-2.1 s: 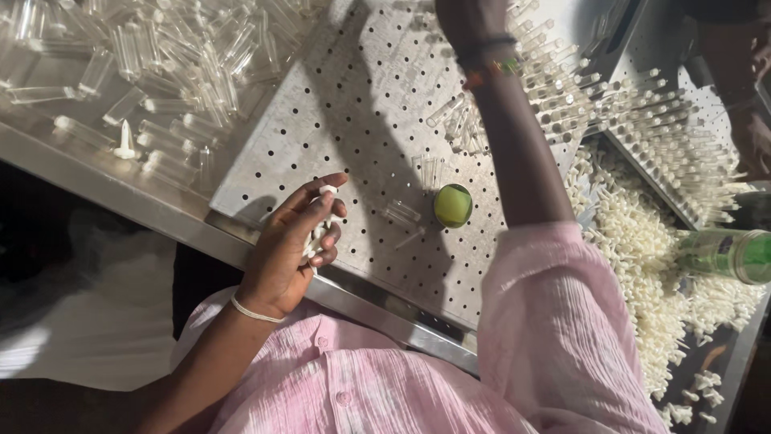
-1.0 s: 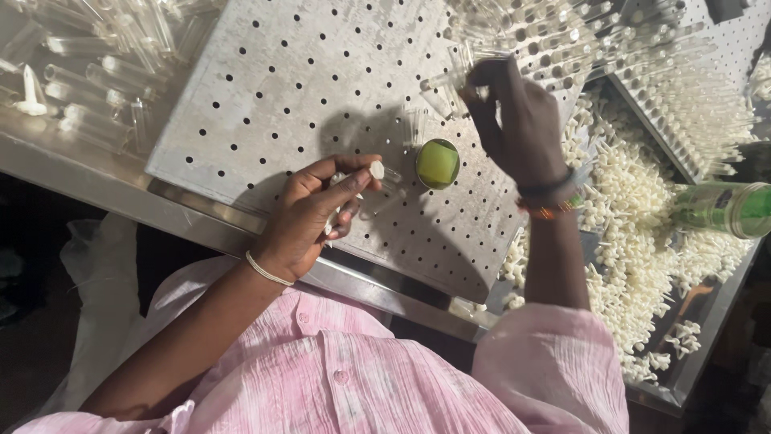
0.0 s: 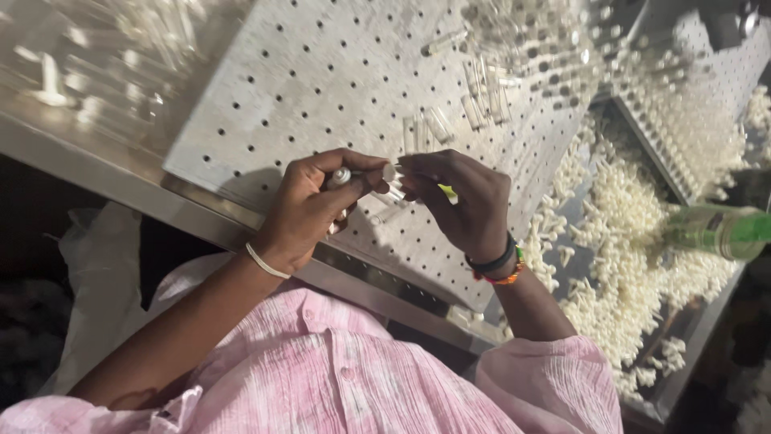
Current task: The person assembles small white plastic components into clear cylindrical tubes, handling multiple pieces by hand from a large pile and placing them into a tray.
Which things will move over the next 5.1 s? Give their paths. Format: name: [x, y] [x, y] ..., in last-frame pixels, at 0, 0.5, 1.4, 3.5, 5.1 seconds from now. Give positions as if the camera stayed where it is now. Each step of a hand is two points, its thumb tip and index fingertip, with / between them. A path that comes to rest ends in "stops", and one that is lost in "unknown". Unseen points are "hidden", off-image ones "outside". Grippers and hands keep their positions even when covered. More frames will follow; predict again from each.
bunch of white plastic pins: [341, 190] [310, 185] [351, 183] [347, 148] [330, 143]
left hand: [377, 184]/[386, 170] [317, 148]/[325, 130] [371, 160]/[375, 144] [357, 144]/[370, 121] [339, 144]/[342, 126]

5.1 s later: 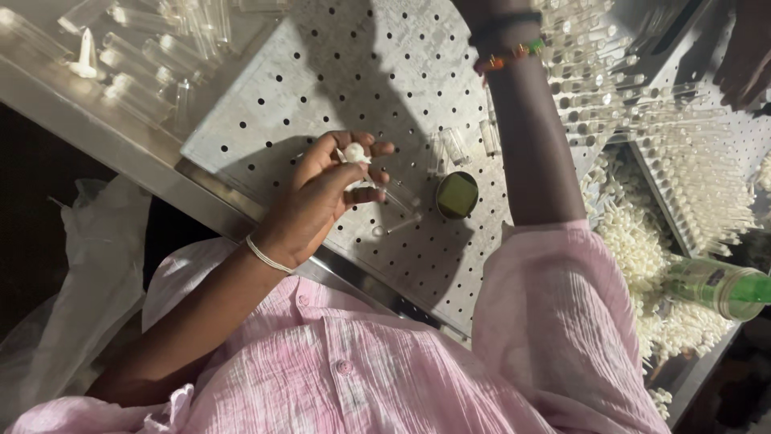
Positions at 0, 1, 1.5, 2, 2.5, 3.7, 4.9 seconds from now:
bunch of white plastic pins: [354, 158] [409, 182] [395, 211] [344, 167] [345, 167] [366, 194] [338, 174]
clear tube: hidden [462, 199] [437, 190] hidden hidden hidden hidden
left hand: [364, 160]/[367, 143] [396, 184]/[408, 177] [402, 199]/[415, 188] [359, 151]/[360, 136] [364, 174]/[368, 152] [394, 207]/[408, 191] [339, 147]/[365, 160]

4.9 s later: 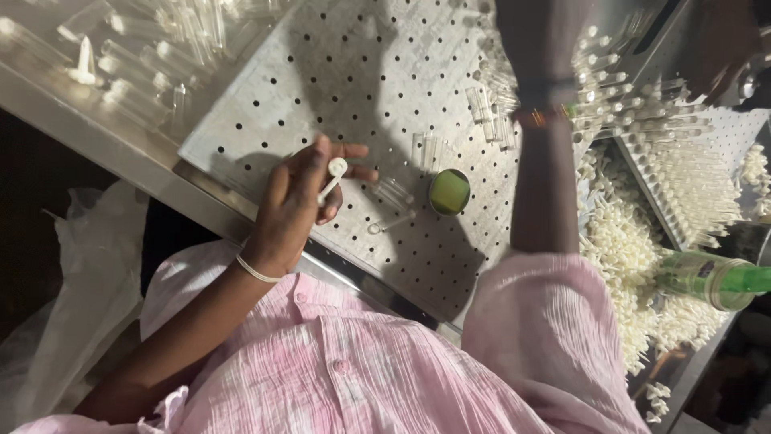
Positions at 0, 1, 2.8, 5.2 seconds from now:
bunch of white plastic pins: [334, 176] [405, 197] [353, 175] hidden
left hand: [334, 149]/[360, 162] [387, 201]/[398, 192] [358, 178]/[369, 165] [382, 191]/[386, 185]
right hand: [493, 14]/[500, 12] [462, 200]/[470, 181] [501, 40]/[522, 36] outside

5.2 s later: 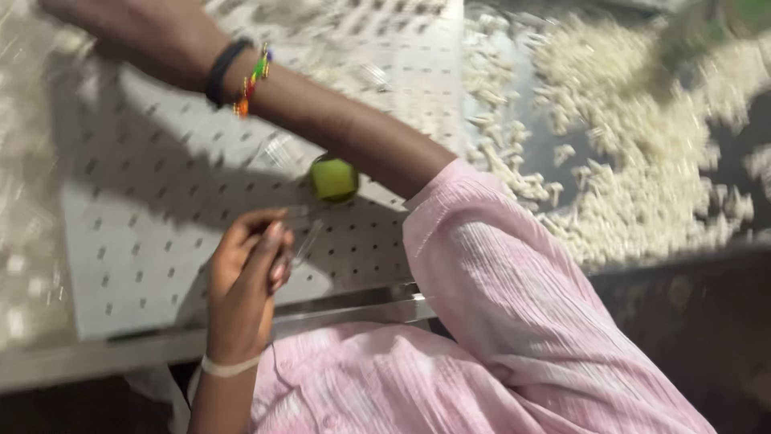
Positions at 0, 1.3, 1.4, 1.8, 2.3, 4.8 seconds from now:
bunch of white plastic pins: hidden [557, 164] [568, 176] [489, 230] [308, 304] [290, 288]
left hand: [281, 232]/[287, 220] [471, 190]/[481, 184] [498, 171]/[515, 173] [481, 204]/[502, 200] [295, 277]/[301, 266] [281, 279]/[288, 245]
right hand: [106, 30]/[61, 4] [543, 173]/[546, 162] [553, 182]/[560, 168] [525, 159]/[528, 139] [330, 200]/[344, 181] [322, 107]/[298, 97]

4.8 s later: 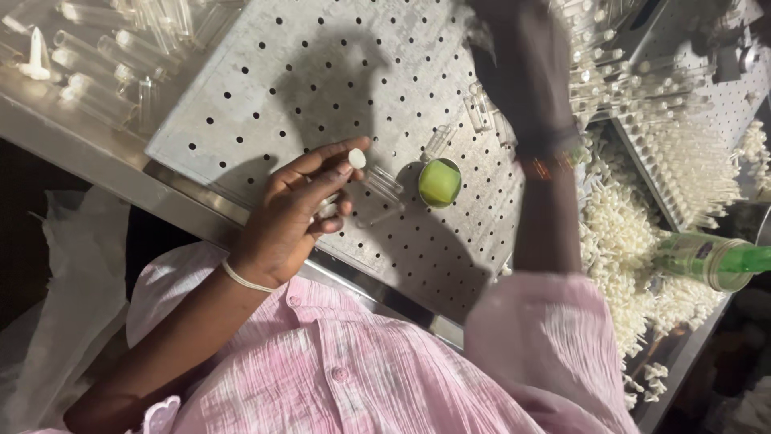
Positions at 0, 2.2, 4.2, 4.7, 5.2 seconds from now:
bunch of white plastic pins: [340, 187] [340, 193] [344, 187] [365, 174] [369, 179]
left hand: [343, 171]/[362, 147] [344, 156]/[338, 173] [353, 184]/[354, 168] [371, 181]/[387, 165] [377, 189]/[392, 172]
right hand: [474, 54]/[469, 28] [528, 31]/[530, 28] unknown

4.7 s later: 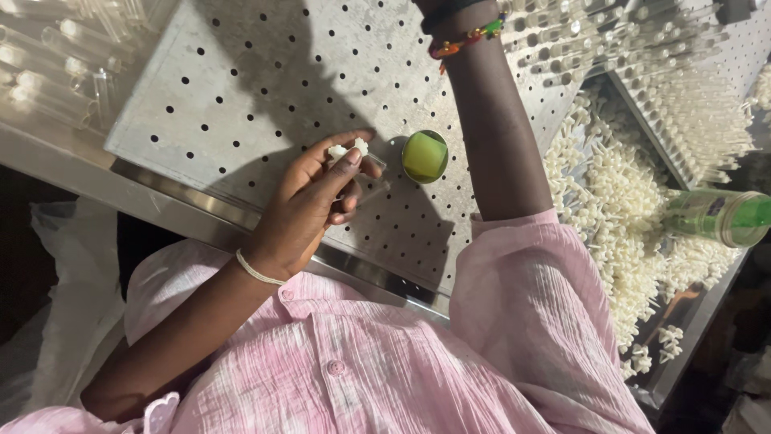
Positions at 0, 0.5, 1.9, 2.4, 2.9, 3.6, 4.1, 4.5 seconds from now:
bunch of white plastic pins: [347, 152] [351, 156] [337, 181] [308, 152] [304, 130] [381, 133] [402, 183] [371, 159]
clear tube: hidden hidden hidden hidden hidden [460, 159] [446, 174] [445, 153]
left hand: [352, 158]/[370, 142] [359, 166]/[375, 149] [371, 184]/[383, 169] [314, 149]/[318, 112] [327, 138]/[337, 114] [371, 134]/[392, 121] [401, 170]/[414, 161] [409, 160]/[418, 139]

